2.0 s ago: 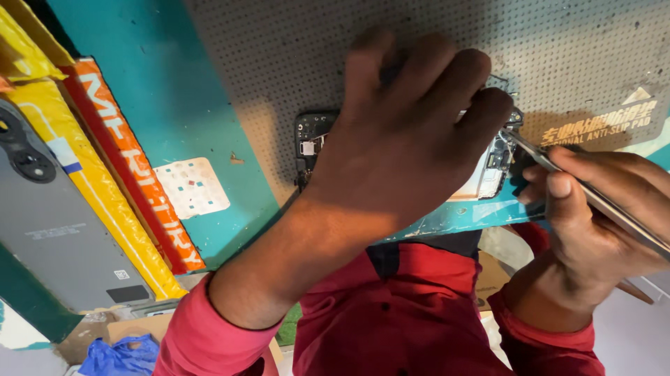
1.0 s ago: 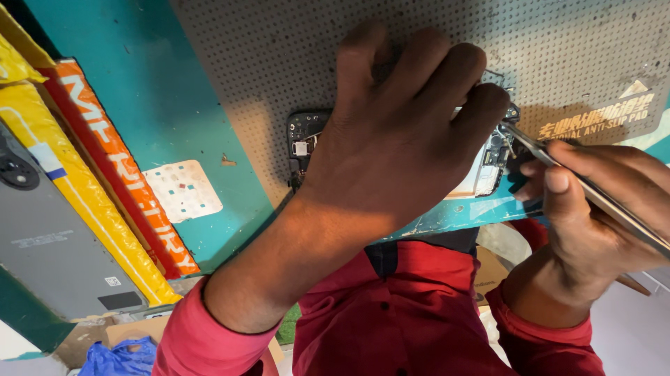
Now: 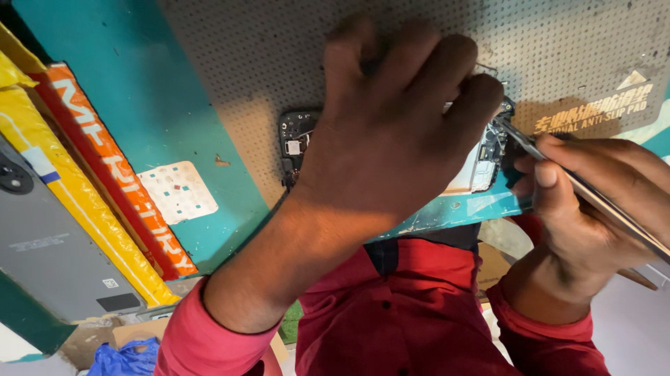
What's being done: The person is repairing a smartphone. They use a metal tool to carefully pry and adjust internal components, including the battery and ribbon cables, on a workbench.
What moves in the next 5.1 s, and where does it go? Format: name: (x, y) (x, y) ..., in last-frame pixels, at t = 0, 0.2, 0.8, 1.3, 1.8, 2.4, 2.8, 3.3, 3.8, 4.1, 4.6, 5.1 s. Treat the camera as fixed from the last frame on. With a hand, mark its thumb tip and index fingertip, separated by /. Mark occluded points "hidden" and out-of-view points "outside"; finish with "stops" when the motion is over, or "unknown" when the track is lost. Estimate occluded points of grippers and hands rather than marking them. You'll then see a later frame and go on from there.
metal tweezers: (582, 189) (580, 187) (608, 206) (594, 128) (555, 77) stops
opened smartphone chassis: (398, 150) (398, 149) (400, 150) (402, 147) (399, 144) (398, 147) (397, 147) (395, 146) (395, 149) (395, 150) (401, 162) (395, 165)
left hand: (447, 117)/(451, 104) (452, 108)/(455, 104) (455, 106)/(451, 110) (481, 130)/(466, 103) (482, 120)/(465, 95) (473, 113)/(469, 89) (466, 105)/(463, 90) (467, 109)/(463, 90) (471, 121)/(464, 92) (475, 122)/(478, 90) (500, 126)/(513, 80) (492, 133)/(494, 106)
right hand: (541, 151)/(554, 141) (545, 155)/(554, 141) (582, 178)/(595, 156) (581, 127)/(587, 97) (498, 172)/(534, 150) (512, 150)/(530, 139) (512, 144)/(532, 135) (513, 142)/(533, 133) (507, 146)/(530, 132) (506, 140)/(526, 134) (513, 150)/(535, 146) (504, 155)/(524, 151)

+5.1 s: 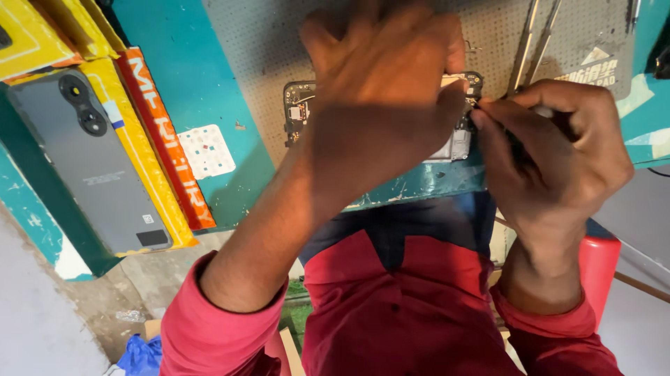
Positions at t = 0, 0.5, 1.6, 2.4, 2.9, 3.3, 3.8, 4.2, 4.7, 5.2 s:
opened smartphone chassis: (382, 121) (379, 115) (375, 114) (323, 116) (326, 114) (328, 114) (324, 109) (330, 112) (328, 125) (309, 105)
left hand: (459, 85)/(450, 54) (453, 74)/(433, 45) (433, 67)/(419, 47) (458, 95)/(454, 78) (487, 108)/(507, 108) (485, 111)/(502, 112) (451, 64)/(453, 77) (443, 71)/(439, 80) (453, 69)/(445, 70) (449, 63)/(437, 56)
right hand: (484, 118)/(498, 109) (475, 118)/(490, 110) (482, 125)/(486, 112) (475, 128)/(492, 114) (480, 125)/(497, 114) (485, 137)/(505, 123) (486, 141)/(507, 126) (485, 145)/(510, 133) (489, 141)/(507, 129) (484, 151)/(507, 120)

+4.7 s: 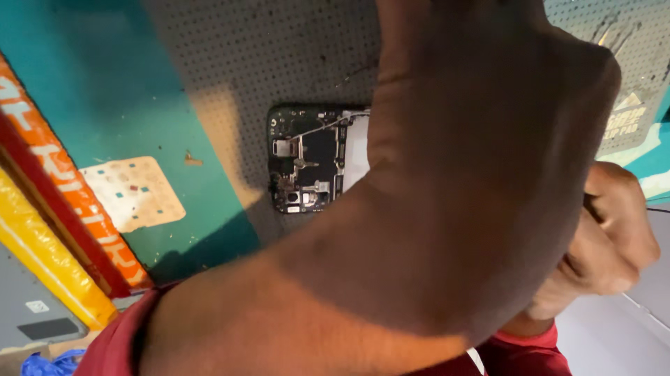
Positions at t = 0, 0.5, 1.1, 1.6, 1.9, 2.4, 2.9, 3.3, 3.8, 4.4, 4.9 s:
opened smartphone chassis: (325, 155) (320, 148) (319, 130) (304, 154) (307, 147) (305, 159) (306, 160) (307, 164) (309, 164) (307, 146) (305, 157)
left hand: (522, 131)/(521, 138) (516, 122)/(514, 118) (521, 101)/(511, 92) (514, 97)/(493, 105) (518, 100)/(495, 107) (518, 106)/(503, 104) (516, 102)/(501, 104) (515, 105)/(499, 108) (518, 108)/(498, 113) (523, 100)/(500, 96) (525, 158)/(515, 176)
right hand: (515, 197)/(532, 183) (497, 197)/(531, 171) (476, 200)/(529, 166) (501, 202)/(526, 160) (475, 198)/(518, 151) (496, 210)/(530, 163) (491, 185)/(528, 152) (493, 199)/(535, 158) (495, 189)/(535, 164) (547, 181)/(547, 171) (511, 159)/(549, 152)

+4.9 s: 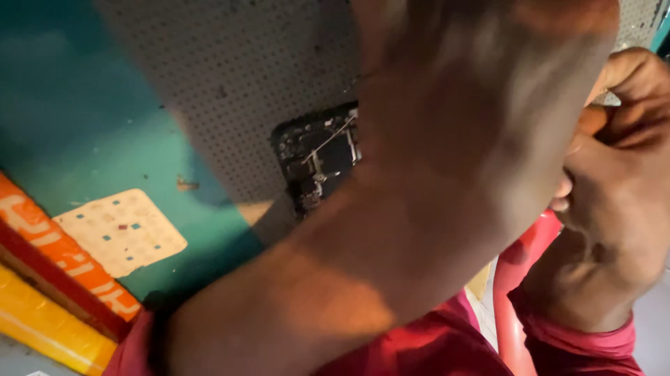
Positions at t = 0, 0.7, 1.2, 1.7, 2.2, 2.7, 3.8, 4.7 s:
metal tweezers: hidden hidden (530, 136) (591, 86) (642, 28) outside stops
opened smartphone chassis: (319, 157) (323, 147) (319, 147) (456, 134) (499, 124) (517, 107) (467, 113) (486, 138)
left hand: (559, 111)/(552, 131) (551, 130)/(551, 145) (544, 108)/(542, 56) (550, 68)/(568, 38) (551, 54)/(574, 48) (550, 48)/(571, 33) (546, 53)/(553, 44) (428, 186)/(454, 148)
right hand: (539, 116)/(580, 101) (513, 126)/(548, 116) (524, 126)/(570, 117) (568, 119)/(580, 123) (596, 119)/(616, 108) (560, 103)/(568, 81) (565, 98)/(569, 61) (589, 116)/(579, 85)

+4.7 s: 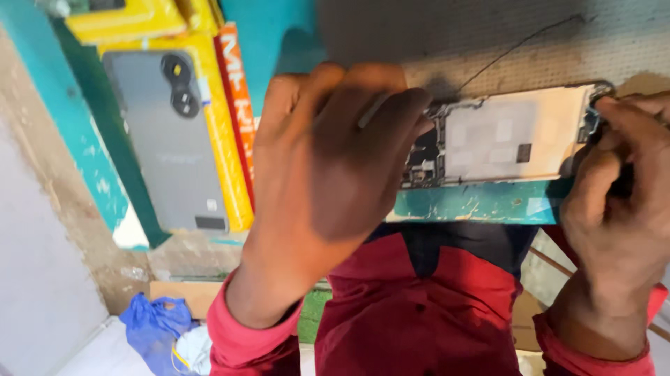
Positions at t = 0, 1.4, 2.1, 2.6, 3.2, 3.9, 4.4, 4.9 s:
opened smartphone chassis: (490, 138) (468, 157) (464, 154) (461, 156) (457, 157) (470, 160) (467, 176) (448, 161)
left hand: (411, 130)/(420, 101) (414, 141)/(407, 136) (407, 138)/(401, 134) (405, 142)/(402, 136) (403, 142)/(399, 135) (453, 132)/(452, 127) (450, 146)/(458, 137) (383, 175)/(373, 151)
right hand: (625, 157)/(608, 125) (593, 161)/(579, 126) (575, 145)/(576, 116) (560, 123)/(562, 103) (552, 126)/(559, 109) (557, 122)/(552, 114) (530, 125)/(534, 118) (504, 102)/(532, 88)

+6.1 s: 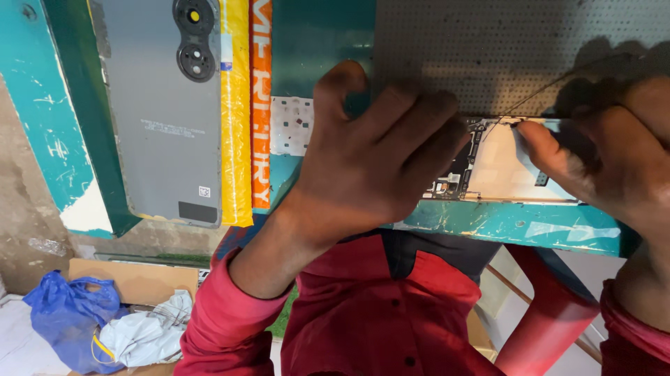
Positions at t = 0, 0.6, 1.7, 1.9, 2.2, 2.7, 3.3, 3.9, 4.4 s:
opened smartphone chassis: (492, 160) (488, 151) (489, 149) (489, 147) (486, 146) (482, 142) (483, 145) (488, 151) (505, 164)
thin black antenna cable: (550, 86) hidden (574, 66) (572, 64) (567, 63) (564, 56) (566, 62) hidden hidden
left hand: (431, 150)/(449, 125) (418, 143)/(440, 120) (427, 137)/(440, 116) (427, 136)/(439, 118) (430, 133)/(439, 115) (422, 144)/(436, 113) (425, 136)/(434, 114) (392, 142)/(416, 97) (400, 157)/(411, 86)
right hand: (537, 130)/(585, 131) (535, 151)/(560, 120) (507, 149)/(498, 110) (506, 150)/(498, 110) (495, 143)/(489, 120) (488, 140)/(486, 118) (496, 153)/(485, 107) (513, 149)/(504, 116) (513, 150)/(503, 123)

